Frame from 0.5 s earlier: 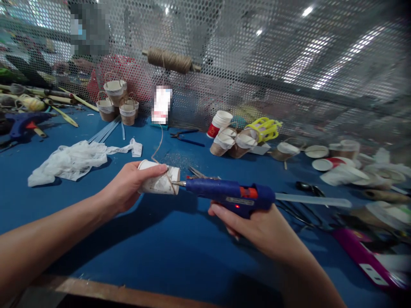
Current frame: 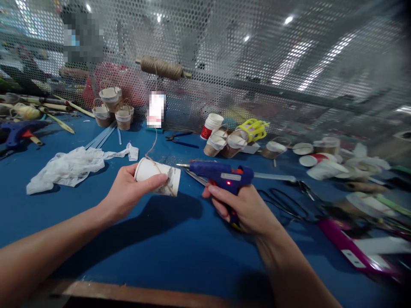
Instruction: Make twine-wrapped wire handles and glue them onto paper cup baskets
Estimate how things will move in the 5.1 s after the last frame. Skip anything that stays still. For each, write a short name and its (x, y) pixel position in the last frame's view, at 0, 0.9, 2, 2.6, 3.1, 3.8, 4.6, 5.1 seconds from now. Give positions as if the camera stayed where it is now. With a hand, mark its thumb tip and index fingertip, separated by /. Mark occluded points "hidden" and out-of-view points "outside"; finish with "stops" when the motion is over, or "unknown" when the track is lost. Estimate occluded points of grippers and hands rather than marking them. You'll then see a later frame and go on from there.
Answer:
white paper cup: (159, 177) (164, 183) (164, 194) stops
blue hot glue gun: (225, 178) (217, 166) hidden hidden hidden hidden (225, 177) (225, 177)
strand of jute twine: (151, 150) (149, 151) (181, 153) (181, 152) (178, 153) (179, 153) (173, 158) (172, 159)
left hand: (167, 176)/(164, 173) (173, 189)/(170, 184) (175, 190)/(173, 188) (174, 192)/(172, 187) (175, 193)/(173, 188) (176, 195)/(172, 189) (174, 195)/(171, 186) (174, 193)/(169, 185)
right hand: (208, 184)/(207, 192) (208, 164)/(209, 168) (190, 170)/(193, 167) (190, 167)/(192, 167) (186, 167)/(188, 167) (185, 167)/(188, 167) (181, 173)/(184, 173) (180, 174)/(182, 174)

